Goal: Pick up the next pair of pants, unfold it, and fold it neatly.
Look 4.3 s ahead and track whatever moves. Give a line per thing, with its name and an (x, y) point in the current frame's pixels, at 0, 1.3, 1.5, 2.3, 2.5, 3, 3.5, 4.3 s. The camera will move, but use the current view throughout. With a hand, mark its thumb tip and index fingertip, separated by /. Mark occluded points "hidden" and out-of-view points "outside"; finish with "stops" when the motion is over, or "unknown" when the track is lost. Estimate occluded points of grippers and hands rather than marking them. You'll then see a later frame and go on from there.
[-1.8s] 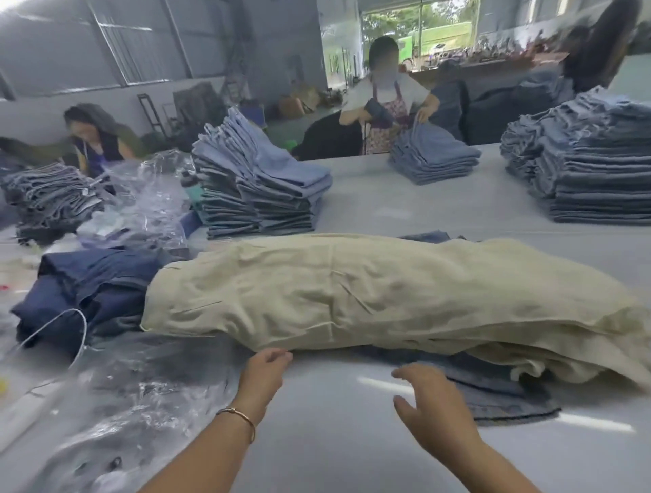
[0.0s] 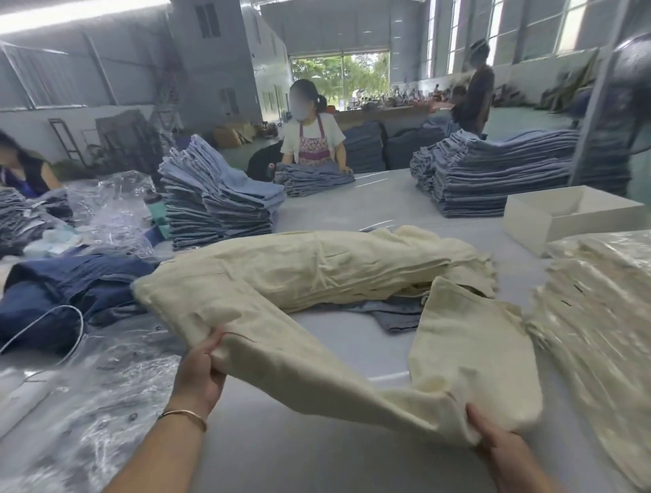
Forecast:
cream pants: (341, 381) (286, 350) (287, 339) (259, 378) (258, 373) (307, 395) (375, 392) (463, 354)
left hand: (227, 325)/(233, 316) (111, 366)/(112, 369) (109, 368)/(113, 361) (61, 433)/(39, 432) (99, 412)/(83, 397) (310, 363)/(305, 334) (410, 340)/(393, 336) (476, 291)/(476, 277)
right hand: (457, 406)/(450, 411) (395, 306)/(393, 305) (391, 340)/(384, 350) (268, 414)/(278, 405) (233, 419)/(248, 428) (400, 356)/(390, 333) (457, 355)/(471, 340) (588, 313)/(603, 323)

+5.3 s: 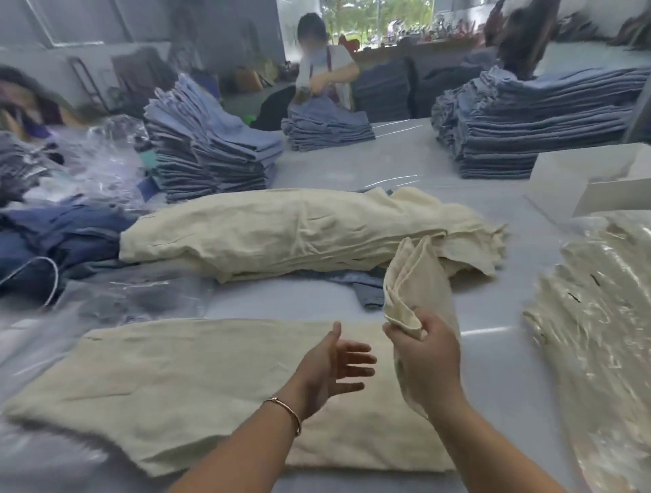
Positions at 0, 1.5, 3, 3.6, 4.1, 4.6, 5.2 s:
cream pants: (285, 386) (219, 357) (189, 363) (219, 378) (231, 387) (213, 375) (161, 374)
left hand: (340, 321)/(371, 351) (214, 371)/(189, 385) (191, 413)/(201, 396) (199, 391)/(208, 386) (210, 389)/(219, 372) (73, 406)/(55, 401) (41, 349)/(41, 357)
right hand: (388, 322)/(394, 328) (208, 420)/(211, 407) (227, 353)/(244, 328) (304, 367)/(315, 336) (324, 380)/(324, 346) (208, 395)/(208, 380) (203, 377)/(199, 375)

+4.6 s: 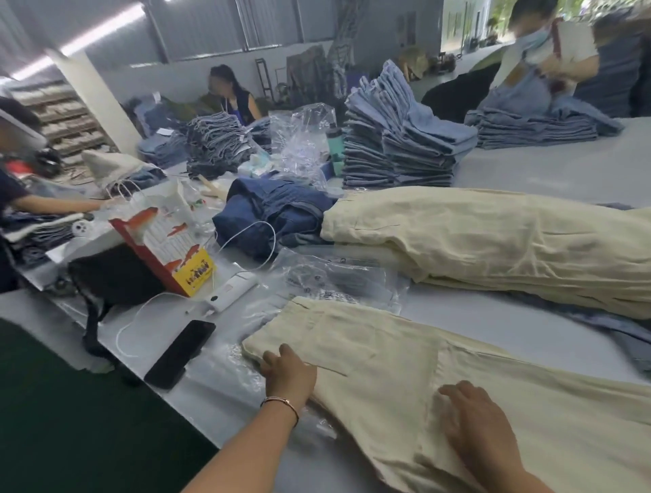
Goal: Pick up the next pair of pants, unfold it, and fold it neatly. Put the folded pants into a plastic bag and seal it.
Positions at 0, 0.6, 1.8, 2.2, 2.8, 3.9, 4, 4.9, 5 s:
cream pants: (442, 391) (393, 370) (577, 455) (583, 460) (533, 432) (512, 420) (513, 422) (481, 457) (478, 460)
clear plastic bag: (320, 287) (320, 287) (320, 287) (320, 287) (320, 287) (304, 327) (305, 325) (295, 328) (294, 329)
left hand: (304, 368)/(288, 356) (284, 306)/(283, 313) (465, 392)/(429, 378) (471, 410)/(457, 388) (349, 369)/(353, 368) (357, 381)/(367, 387) (366, 378)/(370, 380) (376, 358)/(376, 366) (377, 364)/(376, 371)
right hand: (439, 413)/(433, 394) (423, 387)/(422, 384) outside outside (499, 409)/(495, 362) (498, 380)/(545, 336) (508, 389)/(554, 341) (473, 483)/(473, 404) (500, 472)/(486, 429)

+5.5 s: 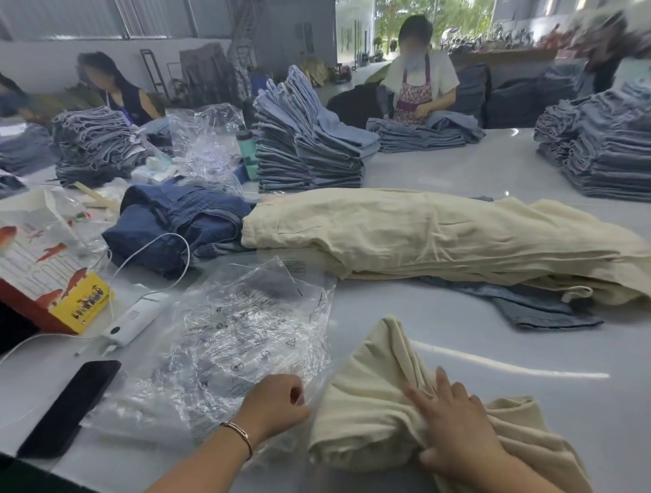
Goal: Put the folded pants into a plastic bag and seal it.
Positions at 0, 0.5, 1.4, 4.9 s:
cream pants: (417, 417) (440, 370) (392, 381) (471, 388)
clear plastic bag: (229, 351) (239, 352) (330, 302) (464, 400)
left hand: (303, 405)/(294, 407) (316, 382)/(322, 380) (344, 326)/(357, 313) (363, 471)/(362, 447)
right hand: (425, 453)/(401, 384) (430, 368)/(408, 315) (386, 373)/(391, 335) (511, 460)/(509, 408)

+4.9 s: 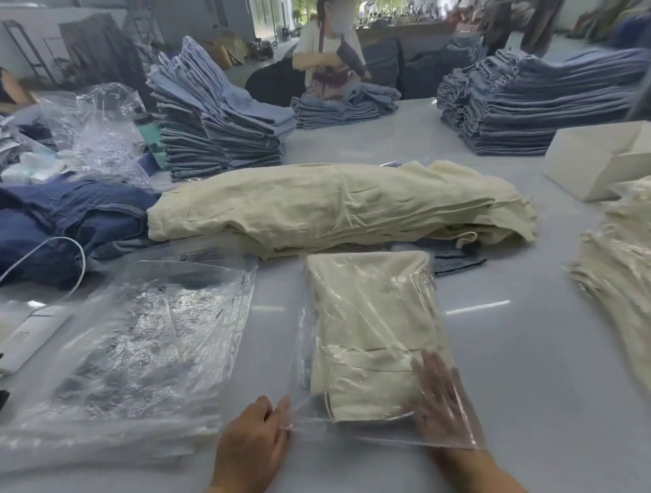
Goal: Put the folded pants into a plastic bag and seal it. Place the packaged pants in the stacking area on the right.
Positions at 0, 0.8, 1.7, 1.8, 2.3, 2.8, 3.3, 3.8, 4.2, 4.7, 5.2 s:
cream pants: (374, 335) (376, 385) (353, 371) (351, 376) (353, 376) (355, 380) (361, 367) (494, 326) outside outside outside
clear plastic bag: (376, 348) (374, 398) (354, 386) (352, 391) (354, 391) (354, 394) (361, 380) (494, 331) outside outside outside
left hand: (284, 432)/(286, 412) (262, 445)/(262, 425) (257, 459)/(258, 465) (254, 460)/(257, 466) (253, 455)/(250, 466) (247, 463)/(237, 477) (284, 420)/(269, 415) (449, 321)/(464, 328) outside outside (423, 296)/(423, 301)
right hand: (405, 388)/(404, 345) (445, 453)/(482, 473) (280, 485)/outside (250, 471)/(246, 489) (302, 464)/(298, 476) (468, 475)/(469, 486) (441, 397)/(474, 405) (536, 315)/(532, 307) outside outside (498, 270)/(488, 246)

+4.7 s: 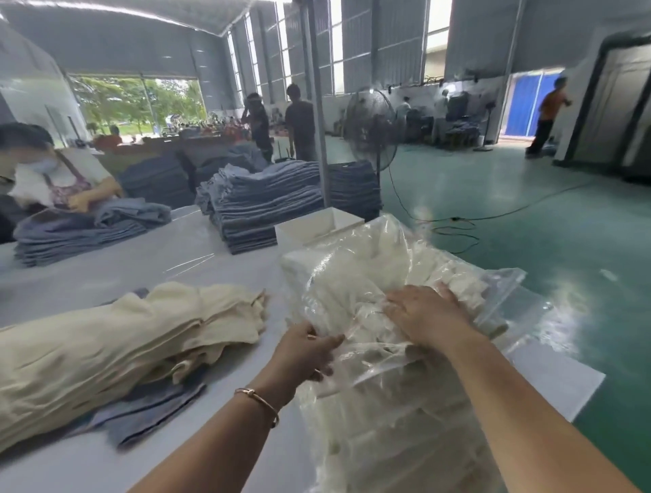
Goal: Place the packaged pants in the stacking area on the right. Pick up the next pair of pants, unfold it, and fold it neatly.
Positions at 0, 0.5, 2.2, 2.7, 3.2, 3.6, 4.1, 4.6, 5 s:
cream pants: (381, 290) (269, 285) hidden hidden hidden hidden hidden hidden hidden
clear plastic bag: (387, 290) (269, 285) hidden hidden hidden hidden hidden hidden hidden
cream pants: (76, 356) (76, 356) (44, 379) (23, 376) hidden hidden hidden hidden outside
left hand: (342, 336)/(331, 342) outside outside outside unknown
right hand: (387, 300)/(386, 289) (68, 480)/(73, 440) unknown

